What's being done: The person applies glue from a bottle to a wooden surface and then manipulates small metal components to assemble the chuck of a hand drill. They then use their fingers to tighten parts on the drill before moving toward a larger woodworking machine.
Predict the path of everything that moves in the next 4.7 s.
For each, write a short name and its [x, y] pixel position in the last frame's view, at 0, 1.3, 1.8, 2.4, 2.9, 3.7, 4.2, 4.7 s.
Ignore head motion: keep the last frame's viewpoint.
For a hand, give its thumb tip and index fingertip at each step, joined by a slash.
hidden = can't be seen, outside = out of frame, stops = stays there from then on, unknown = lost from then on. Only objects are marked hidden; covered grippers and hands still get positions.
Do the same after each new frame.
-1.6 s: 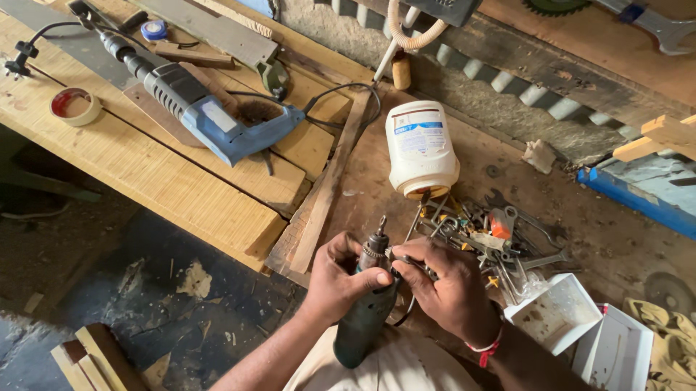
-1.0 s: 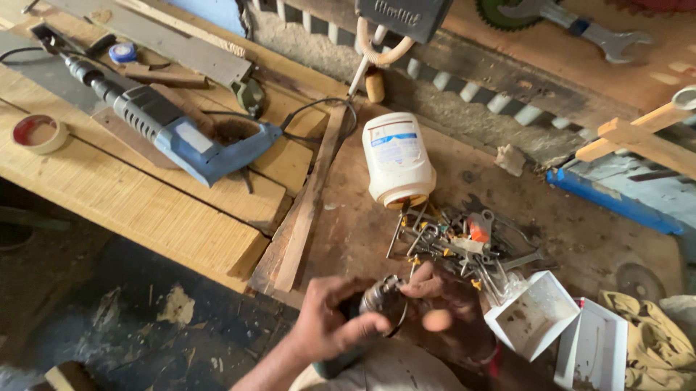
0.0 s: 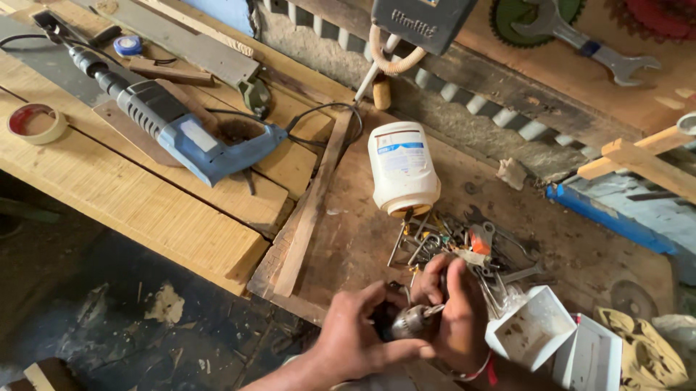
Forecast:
dark green electric drill: [391, 326] [343, 313] [351, 300] [347, 289] stops
metal chuck key: [443, 286] [431, 296] [363, 231] [374, 205] [366, 246] [351, 244] [338, 250] [342, 247]
short metal drill bit: [434, 311] [363, 253] [333, 258] [325, 247] [318, 245] [320, 246] [319, 246] [327, 248]
left hand: [426, 354]/[402, 311] [371, 305]/[351, 284] [322, 273]/[351, 262] [323, 273]/[340, 256] [325, 271]/[329, 260] [313, 267]/[337, 258] [315, 265]/[336, 257] [328, 273]/[336, 255]
right hand: [456, 262]/[431, 277] [449, 263]/[433, 281] [341, 244]/[332, 234] [349, 213]/[342, 216] [357, 233]/[353, 246] [346, 243]/[349, 239] [339, 257]/[338, 243] [362, 251]/[341, 234]

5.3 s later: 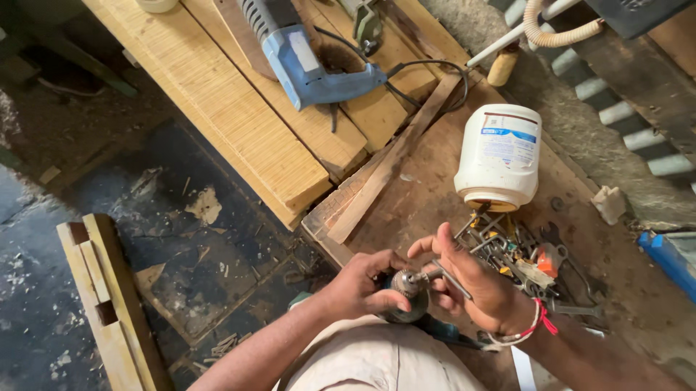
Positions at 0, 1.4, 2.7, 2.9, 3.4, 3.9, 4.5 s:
metal chuck key: [444, 275] [426, 277] [422, 262] [445, 273] [432, 275] [415, 270] [425, 268]
short metal drill bit: [411, 279] [396, 255] hidden hidden hidden [401, 256] [400, 263]
left hand: [408, 311]/[409, 276] [399, 292]/[387, 261] [412, 289]/[399, 255] [426, 294]/[417, 262] [409, 278]/[414, 257] [408, 293]/[392, 254] [401, 294]/[394, 263]
right hand: [448, 233]/[417, 262] [425, 286]/[427, 271] [434, 271]/[423, 257] [457, 280]/[447, 261] [452, 284]/[432, 284] [442, 282]/[418, 257] [410, 283]/[401, 258]

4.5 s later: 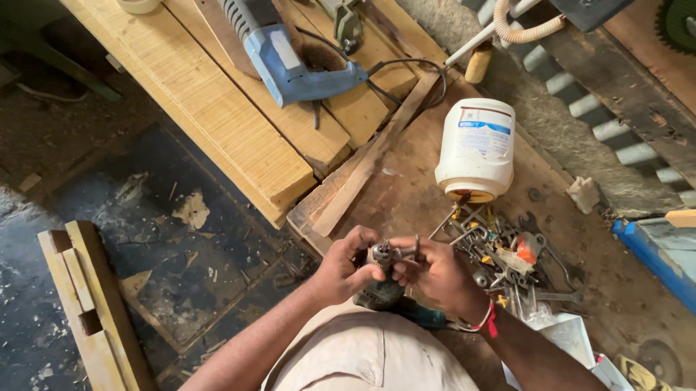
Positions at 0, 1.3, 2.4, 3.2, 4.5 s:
dark green electric drill: [380, 287] [379, 288] [385, 282] [379, 286] [392, 281]
metal chuck key: [410, 252] [436, 201] [408, 226] hidden hidden
short metal drill bit: [385, 247] [438, 222] [432, 224] stops
left hand: [386, 276]/[379, 247] [383, 281]/[383, 251] [314, 243]/[317, 225] [392, 246]/[393, 233] [405, 254]/[405, 237]
right hand: [395, 266]/[387, 243] [418, 237]/[418, 232] [373, 263]/[388, 238] [372, 276]/[374, 242] [406, 267]/[393, 235]

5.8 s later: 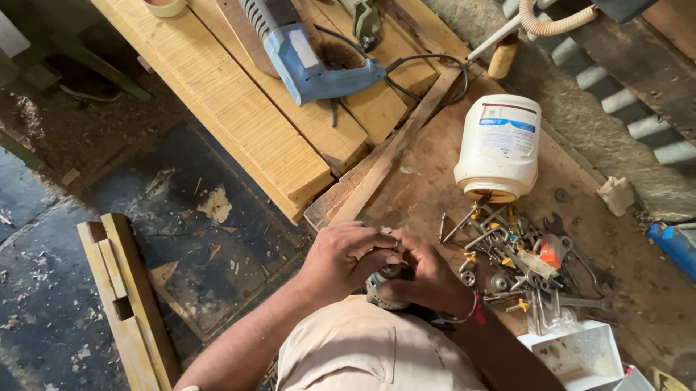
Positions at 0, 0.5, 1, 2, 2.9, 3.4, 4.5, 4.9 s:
thin twist drill bit: [395, 255] hidden hidden [393, 257] [394, 264] [399, 257] [406, 229] [407, 229]
left hand: [392, 258]/[393, 250] [408, 253]/[408, 240] [400, 261]/[402, 248] [390, 266]/[392, 257] [392, 272]/[392, 264] [386, 272]/[390, 242] [397, 268]/[393, 241] [394, 264]/[397, 243]
right hand: [389, 289]/[379, 252] [409, 276]/[400, 250] [398, 288]/[390, 249] [388, 290]/[382, 250] [387, 302]/[376, 266] [388, 292]/[390, 256] [428, 261]/[434, 252] [428, 261]/[432, 250]

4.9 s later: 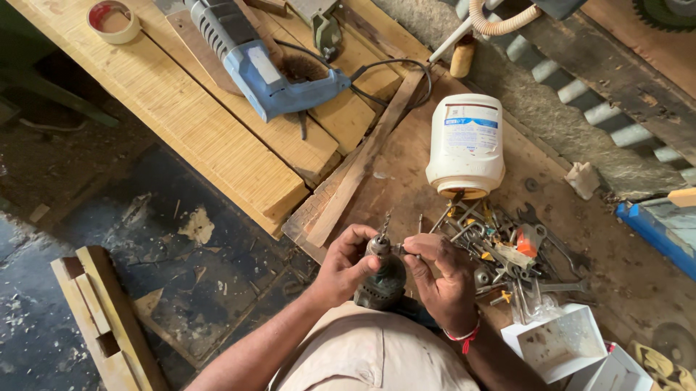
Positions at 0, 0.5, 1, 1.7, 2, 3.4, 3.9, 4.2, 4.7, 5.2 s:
dark green electric drill: [381, 282] [378, 285] [378, 285] [378, 299] [390, 306] [389, 286] [389, 288] [393, 288] [398, 301] [412, 356]
metal chuck key: [402, 251] [394, 252] [392, 253] [392, 293] [388, 281] [410, 272] [406, 273] [402, 269] [412, 298] hidden
thin twist drill bit: [386, 225] [384, 226] [384, 227] hidden hidden [392, 253] [394, 255] [392, 251] [401, 285] [434, 374]
left hand: [377, 261]/[378, 240] [371, 257]/[383, 241] [372, 257]/[386, 240] [395, 316]/[379, 228] [419, 323]/[378, 234] [392, 294]/[381, 257] [395, 293]/[382, 258] [404, 306]/[401, 223] [402, 331]/[415, 228] outside/[460, 306]
right hand: [409, 254]/[411, 244] [399, 255]/[402, 248] [400, 262]/[395, 253] [407, 293]/[383, 253] [407, 243]/[373, 243] [414, 278]/[420, 271] [414, 285]/[414, 278] [411, 282]/[410, 272] [397, 319]/[411, 277] [451, 368]/[428, 305]

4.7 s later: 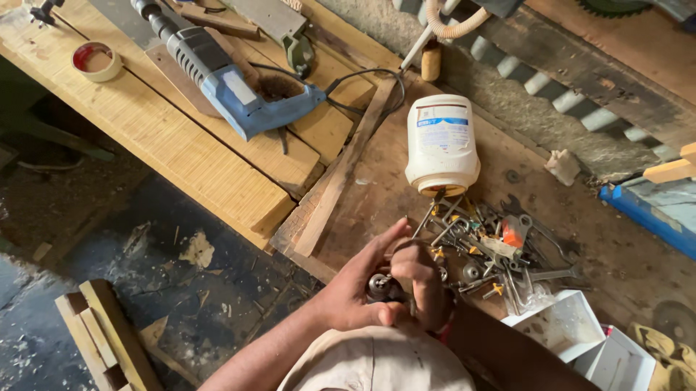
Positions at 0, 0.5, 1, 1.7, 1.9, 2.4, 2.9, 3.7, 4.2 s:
dark green electric drill: [384, 295] [401, 349] [372, 380] outside outside outside outside outside outside
metal chuck key: [397, 291] hidden hidden hidden hidden outside outside outside outside
thin twist drill bit: [386, 280] [424, 364] hidden hidden hidden hidden hidden hidden hidden
left hand: [387, 323]/[398, 225] [442, 383]/[441, 293] outside/[486, 385] outside outside outside outside outside outside
right hand: [384, 314]/[393, 271] [443, 359]/[416, 299] outside/[387, 379] outside outside outside outside outside outside

